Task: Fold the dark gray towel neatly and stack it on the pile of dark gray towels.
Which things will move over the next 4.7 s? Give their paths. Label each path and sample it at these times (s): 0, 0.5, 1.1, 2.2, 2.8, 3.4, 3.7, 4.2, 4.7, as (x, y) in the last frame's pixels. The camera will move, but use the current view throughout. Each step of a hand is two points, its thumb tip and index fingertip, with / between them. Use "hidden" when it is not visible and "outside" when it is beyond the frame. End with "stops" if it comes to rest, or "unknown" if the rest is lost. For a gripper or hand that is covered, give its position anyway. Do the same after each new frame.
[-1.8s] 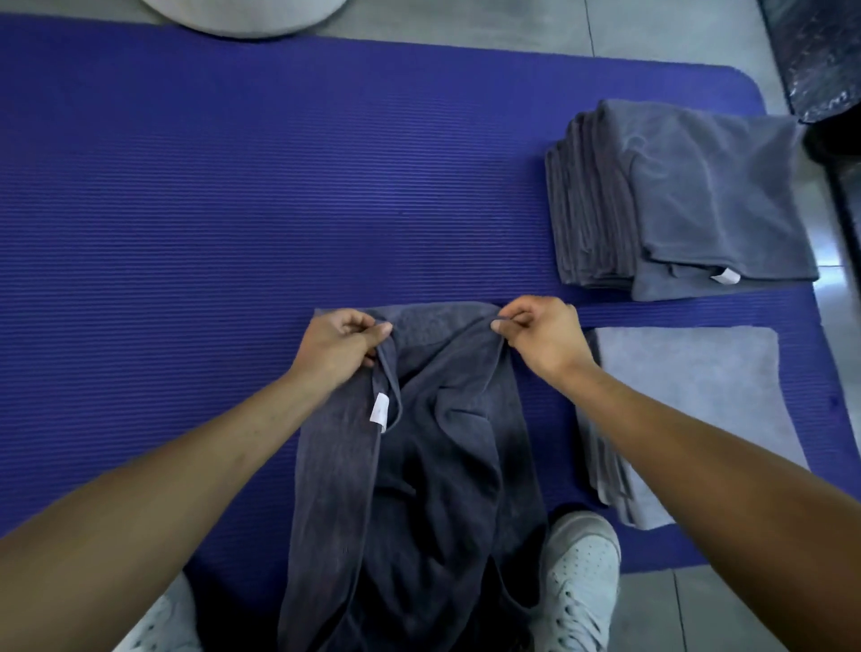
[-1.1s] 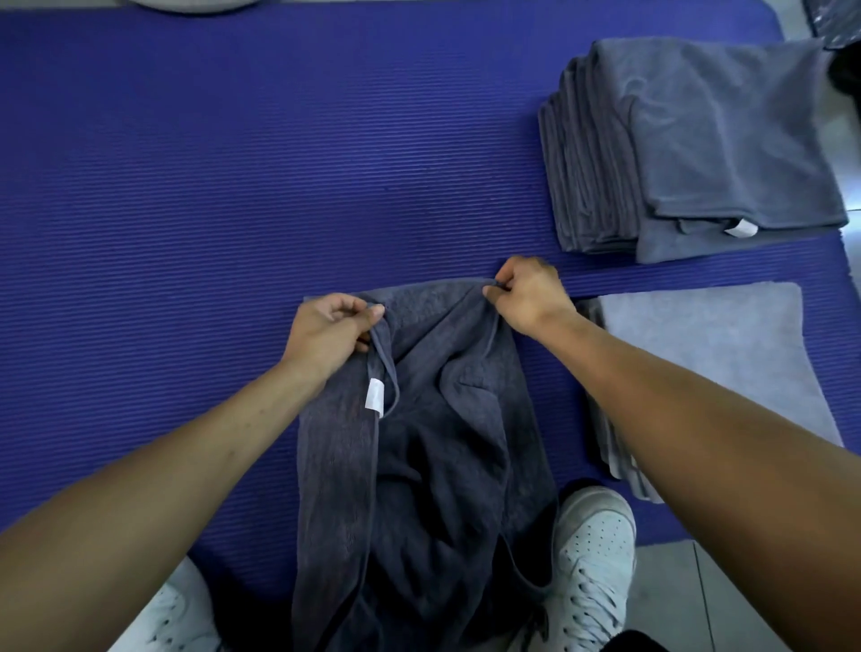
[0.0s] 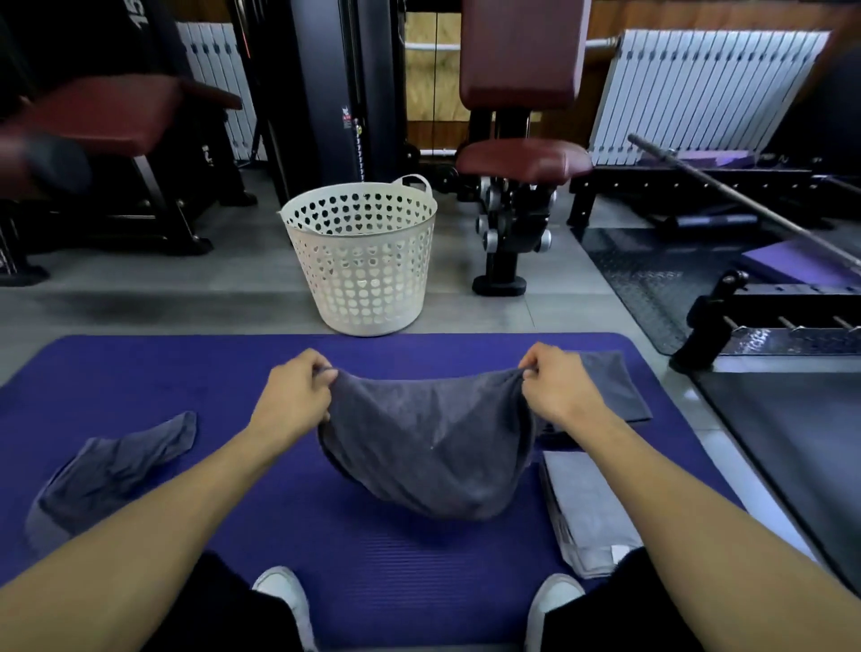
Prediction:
dark gray towel: (428, 441) (428, 495) (411, 360) (422, 549) (428, 543) (443, 532) (449, 525) (450, 523) (434, 518)
left hand: (332, 363)/(332, 374) (341, 376)/(346, 388) (325, 355)/(326, 361) (459, 512)/(464, 501) (460, 502)/(464, 501) (495, 473)/(493, 473) (494, 474)/(492, 474) (498, 471)/(495, 470) (476, 448)/(470, 457)
right hand: (533, 364)/(522, 367) (509, 370)/(505, 381) (503, 362)/(498, 361) (476, 520)/(489, 511) (490, 553)/(489, 544) (514, 558)/(517, 564) (517, 579)/(514, 571) (514, 575)/(527, 583) (522, 552)/(529, 564)

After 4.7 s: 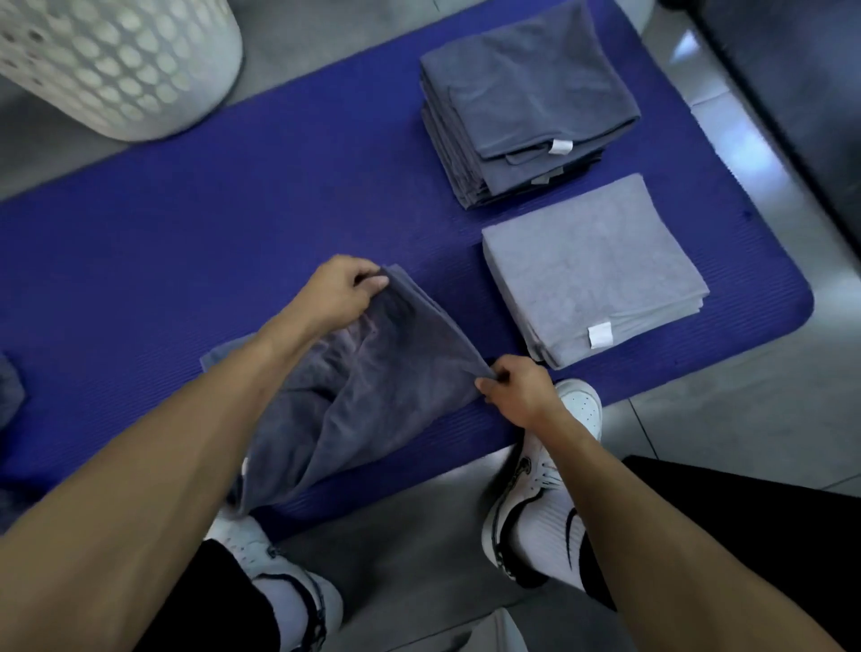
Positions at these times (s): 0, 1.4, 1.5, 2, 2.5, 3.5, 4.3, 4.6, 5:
dark gray towel: (357, 390) (126, 425) (124, 392) (176, 396) (247, 401) (289, 405) (232, 429) (178, 422) (243, 425)
left hand: (383, 276)/(379, 291) outside outside outside outside (71, 347)/(44, 363) outside outside outside
right hand: (480, 379)/(491, 388) (306, 164)/(293, 154) (335, 162)/(318, 185) (351, 197)/(342, 191) (333, 160)/(329, 199) (480, 217)/(481, 215) (405, 140)/(351, 174) (403, 245)/(390, 229) (383, 129)/(360, 70)

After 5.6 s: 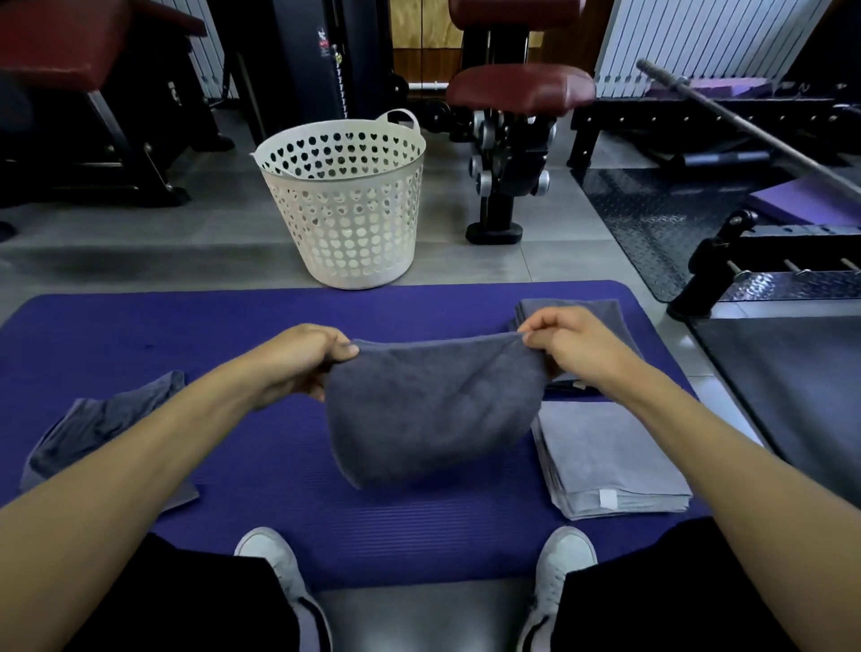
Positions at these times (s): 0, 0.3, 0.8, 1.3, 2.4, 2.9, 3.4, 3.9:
dark gray towel: (433, 403) (429, 435) (432, 363) (428, 506) (428, 516) (428, 504) (426, 493) (464, 488)
left hand: (357, 350)/(356, 360) (360, 323)/(357, 330) (361, 391)/(355, 397) (362, 504)/(355, 514) (407, 487)/(396, 455) (394, 546)/(392, 525) (399, 520)/(398, 512) (416, 519)/(407, 496)
right hand: (526, 337)/(517, 345) (505, 322)/(509, 337) (498, 388)/(500, 393) (490, 491)/(493, 501) (437, 492)/(445, 458) (462, 526)/(461, 510) (467, 548)/(462, 515) (492, 463)/(486, 454)

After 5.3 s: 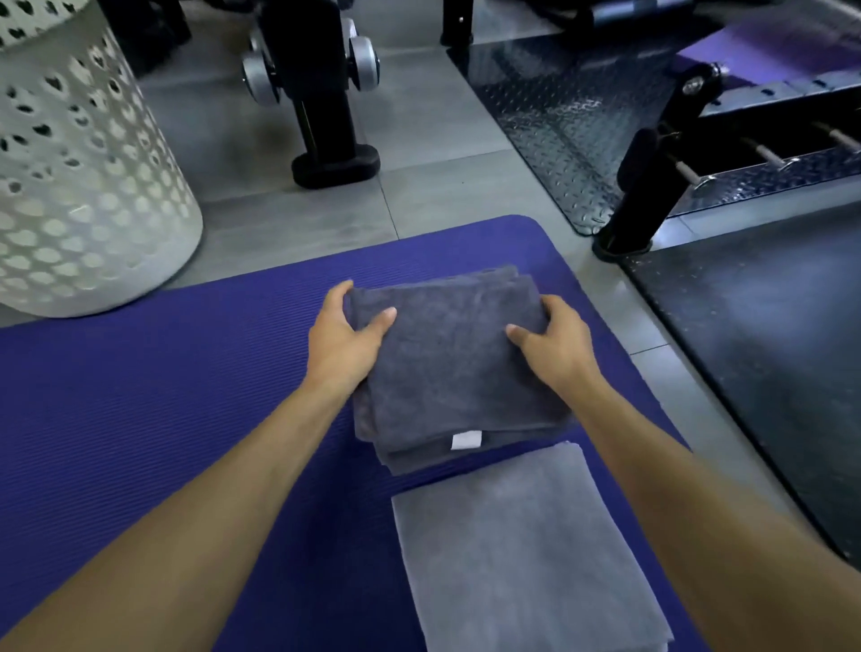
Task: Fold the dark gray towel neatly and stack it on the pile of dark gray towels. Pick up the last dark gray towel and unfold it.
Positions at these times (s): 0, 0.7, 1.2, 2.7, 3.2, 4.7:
dark gray towel: (451, 352) (475, 322) stops
left hand: (394, 304)/(351, 277) (279, 383)/(281, 376) outside unknown
right hand: (509, 321)/(526, 302) (383, 369)/(377, 366) outside unknown

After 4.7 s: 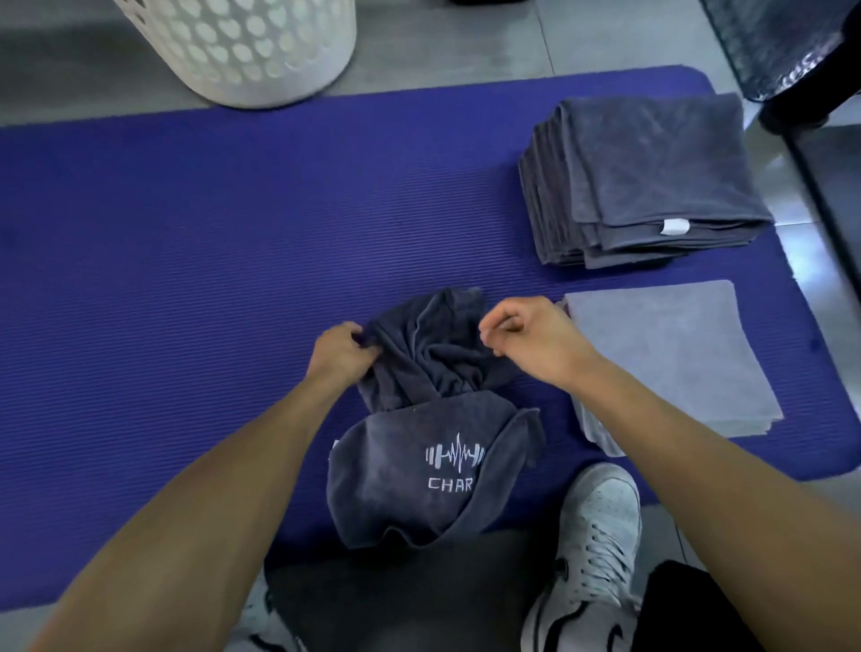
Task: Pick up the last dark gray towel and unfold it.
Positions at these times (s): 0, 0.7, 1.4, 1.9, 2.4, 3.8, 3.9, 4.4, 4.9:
dark gray towel with white logo: (428, 417) outside outside outside hidden hidden hidden outside outside
left hand: (381, 348)/(373, 339) (234, 385)/(254, 403) (41, 377)/(13, 381) (159, 232)/(103, 323) (91, 301)/(136, 328) (77, 271)/(132, 258) (316, 426)/(365, 378) (124, 247)/(129, 286) (164, 224)/(162, 306)
right hand: (485, 336)/(480, 337) (395, 437)/(371, 304) (350, 353)/(351, 357) (538, 260)/(532, 275) (355, 472)/(346, 350) (381, 460)/(452, 460) (332, 478)/(404, 480) (446, 395)/(582, 379) (472, 428)/(488, 371)

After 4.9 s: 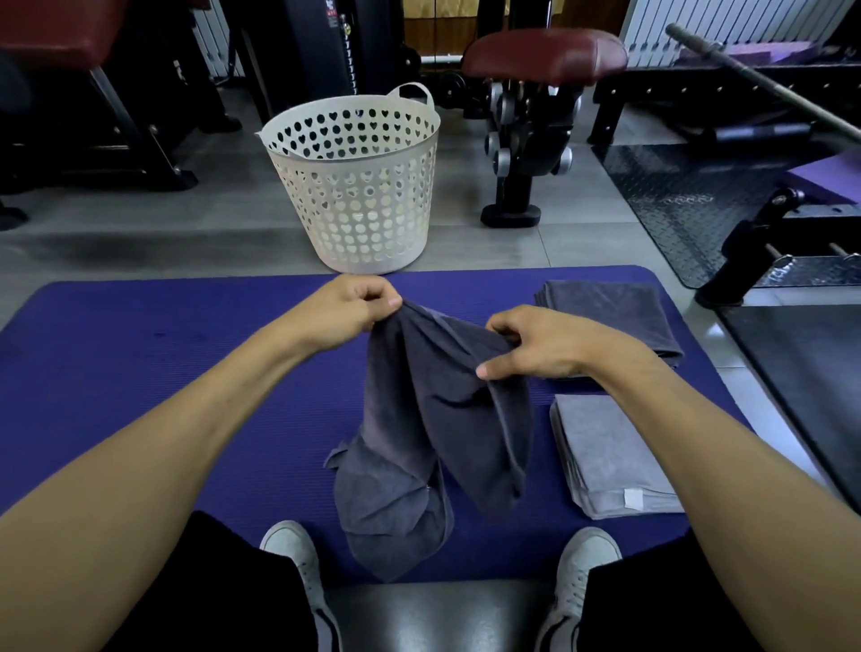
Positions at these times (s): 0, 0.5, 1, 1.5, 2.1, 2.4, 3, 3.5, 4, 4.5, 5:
dark gray towel with white logo: (430, 428) (423, 435) (425, 445) (417, 430) (420, 422) (405, 434) (436, 424) (426, 405) (416, 421) (418, 423) (431, 425)
left hand: (400, 303)/(394, 323) (432, 339)/(440, 314) (453, 369)/(448, 361) (427, 304)/(427, 309) (404, 343)/(405, 339) (424, 319)/(432, 327) (447, 368)/(439, 358) (422, 271)/(419, 287) (411, 288)/(419, 303) (420, 287)/(425, 301) (452, 331)/(440, 318)
right hand: (477, 372)/(483, 359) (461, 330)/(458, 327) (452, 320)/(500, 316) (471, 309)/(487, 315) (502, 282)/(510, 281) (427, 353)/(444, 321) (487, 279)/(494, 299) (476, 306)/(498, 304) (455, 314)/(478, 333) (453, 312)/(458, 321) (483, 292)/(486, 311)

